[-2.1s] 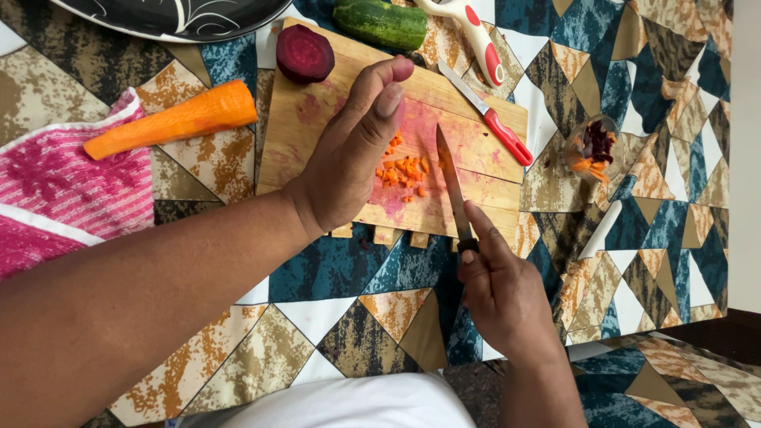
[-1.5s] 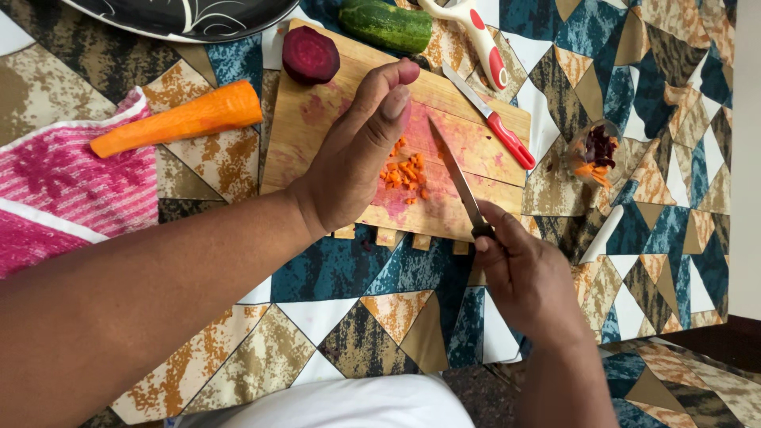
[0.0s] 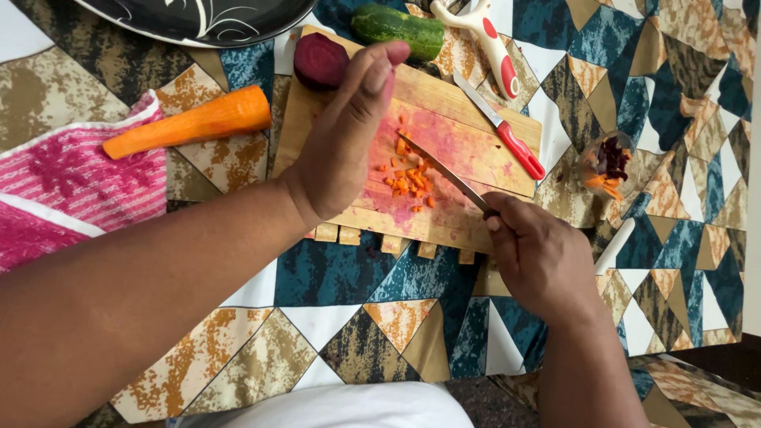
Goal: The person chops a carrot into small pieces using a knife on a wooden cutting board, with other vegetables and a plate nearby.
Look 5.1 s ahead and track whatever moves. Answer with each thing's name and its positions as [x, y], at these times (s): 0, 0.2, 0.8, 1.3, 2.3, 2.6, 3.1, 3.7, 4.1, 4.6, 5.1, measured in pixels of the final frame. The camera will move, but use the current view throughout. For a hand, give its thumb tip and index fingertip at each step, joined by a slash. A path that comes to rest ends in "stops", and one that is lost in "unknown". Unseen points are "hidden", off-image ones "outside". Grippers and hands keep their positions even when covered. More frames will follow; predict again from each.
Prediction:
black-handled knife: [478, 201] [474, 191] [466, 204] [484, 188] [514, 189] [494, 215] [450, 230] [460, 231] [477, 225] [499, 242] [477, 171]
chopped carrot pieces: [409, 180] [409, 180] [409, 180] [409, 180] [409, 180] [409, 180] [409, 180] [409, 180] [409, 180] [409, 180] [416, 138]
left hand: [379, 73]/[411, 46] [380, 74]/[412, 51] [384, 80]/[409, 47] [386, 81]/[416, 59] [393, 82]/[422, 59] [395, 94]/[429, 72] [416, 134]/[432, 86] [416, 134]/[432, 87] [417, 130]/[437, 87] [375, 65]/[418, 43] [380, 77]/[422, 52]
right hand: [492, 219]/[490, 200] [488, 209]/[484, 191] [479, 219]/[477, 204] [500, 206]/[498, 192] [528, 205]/[526, 190] [499, 240]/[504, 209] [458, 255]/[452, 234] [467, 253]/[463, 246] [484, 251]/[478, 236] [527, 249]/[515, 233] [503, 185]/[497, 168]

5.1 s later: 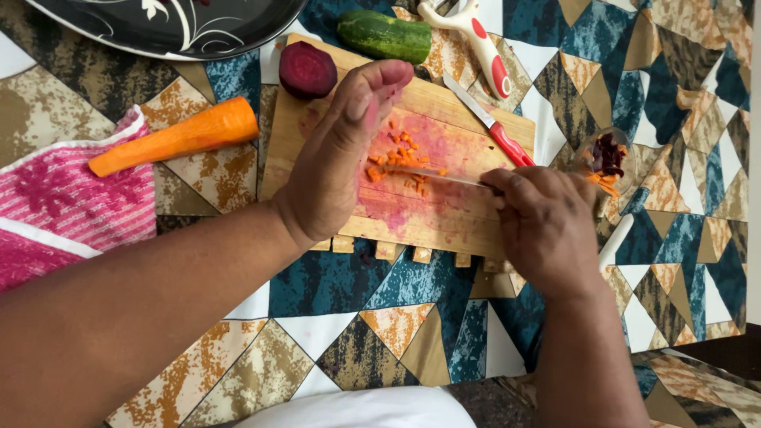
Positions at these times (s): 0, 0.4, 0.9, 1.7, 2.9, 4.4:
black-handled knife: [468, 183] [491, 193] [506, 205] [509, 198] [461, 142] [461, 142]
chopped carrot pieces: [401, 158] [420, 171] [420, 171] [420, 171] [387, 164] [409, 169]
left hand: [361, 101]/[406, 70] [456, 203]/[445, 113] [445, 192]/[425, 186] [376, 80]/[423, 63] [351, 63]/[403, 53] [388, 109]/[410, 68]
right hand: [497, 194]/[489, 178] [507, 208]/[508, 190] [518, 219]/[520, 201] [494, 219]/[513, 195] [382, 210]/[427, 133] [465, 187]/[443, 186]

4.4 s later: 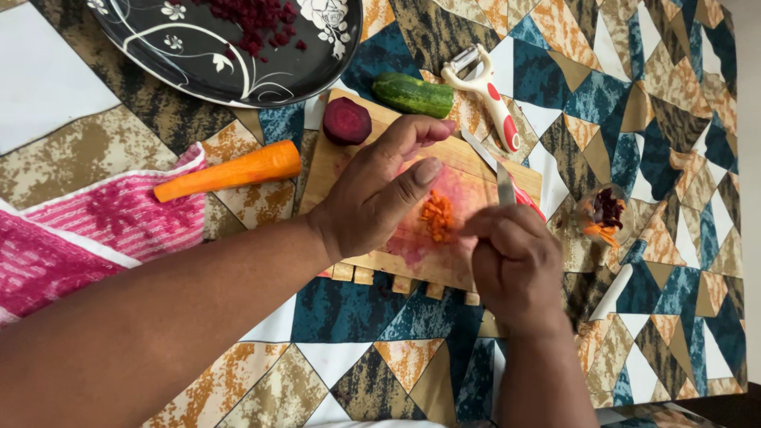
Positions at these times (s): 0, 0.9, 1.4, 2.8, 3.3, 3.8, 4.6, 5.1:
chopped carrot pieces: [438, 215] [431, 212] [427, 211] [447, 223] [475, 214] [491, 30] outside outside
left hand: [433, 168]/[446, 133] [429, 163]/[446, 131] [430, 166]/[446, 131] [440, 174]/[452, 139] [442, 176]/[452, 144] [456, 233]/[461, 208] [456, 258]/[480, 204] [464, 255]/[480, 223]
right hand: [488, 234]/[468, 232] [414, 229]/[415, 198] [449, 247]/[426, 216] [471, 219]/[465, 204] [515, 195]/[488, 196] outside/[510, 1] outside outside

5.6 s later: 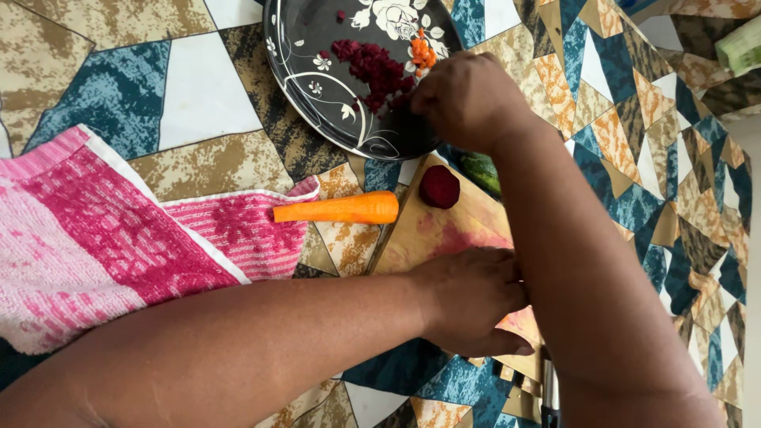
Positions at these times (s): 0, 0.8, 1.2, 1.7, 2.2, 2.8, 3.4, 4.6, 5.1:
chopped carrot pieces: [422, 52] [491, 287] [494, 292] [499, 297] hidden hidden hidden [523, 43] [424, 63]
left hand: [526, 350]/[533, 294] [507, 232]/[520, 201] [513, 244]/[521, 204] [518, 246]/[521, 208] [518, 253]/[524, 213] [522, 263]/[522, 214] [526, 268]/[524, 216] [518, 298]/[531, 248] [519, 293]/[532, 243]
right hand: [437, 100]/[419, 106] [510, 290]/[506, 268] [473, 292]/[479, 278] [512, 343]/[502, 334] [488, 318]/[491, 280] [490, 323]/[488, 311] [491, 333]/[484, 317] [532, 1]/[518, 14] [449, 31]/[439, 20]

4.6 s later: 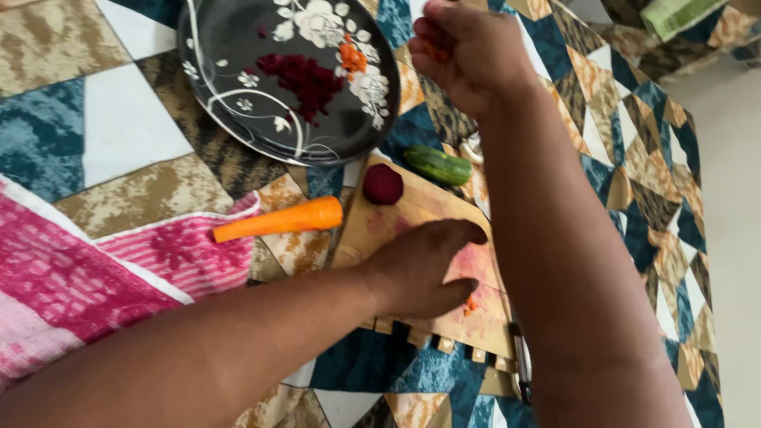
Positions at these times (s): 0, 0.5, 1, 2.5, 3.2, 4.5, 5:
chopped carrot pieces: [438, 48] [350, 75] stops
left hand: [471, 284]/[478, 235] [470, 279]/[477, 230] [467, 278]/[477, 227] [453, 253]/[462, 215] [453, 254]/[463, 215] [446, 290]/[486, 250] [453, 219]/[457, 198]
right hand: [442, 8]/[433, 21] [380, 42]/[368, 32] [433, 23]/[424, 22] [474, 320]/[456, 294] [476, 305]/[478, 292] [384, 41]/[392, 46] [526, 205]/[512, 211]

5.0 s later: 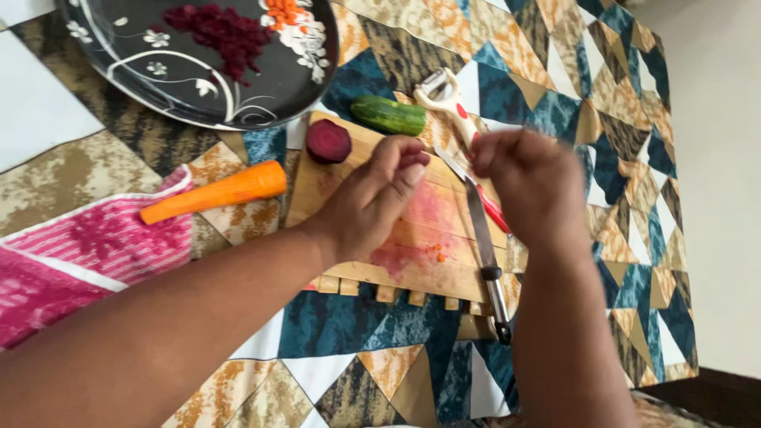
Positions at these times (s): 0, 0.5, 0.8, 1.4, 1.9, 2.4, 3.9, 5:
left hand: [416, 171]/[420, 149] [420, 182]/[425, 161] [418, 184]/[422, 163] [423, 187]/[424, 162] [425, 193]/[423, 162] [426, 196]/[424, 164] [427, 224]/[438, 195] [411, 210]/[425, 174]
right hand: [493, 150]/[479, 157] [424, 261]/[431, 242] [431, 264]/[426, 253] [455, 274]/[439, 243] [462, 276]/[441, 260] [452, 289]/[443, 267] outside [463, 262]/[462, 248]

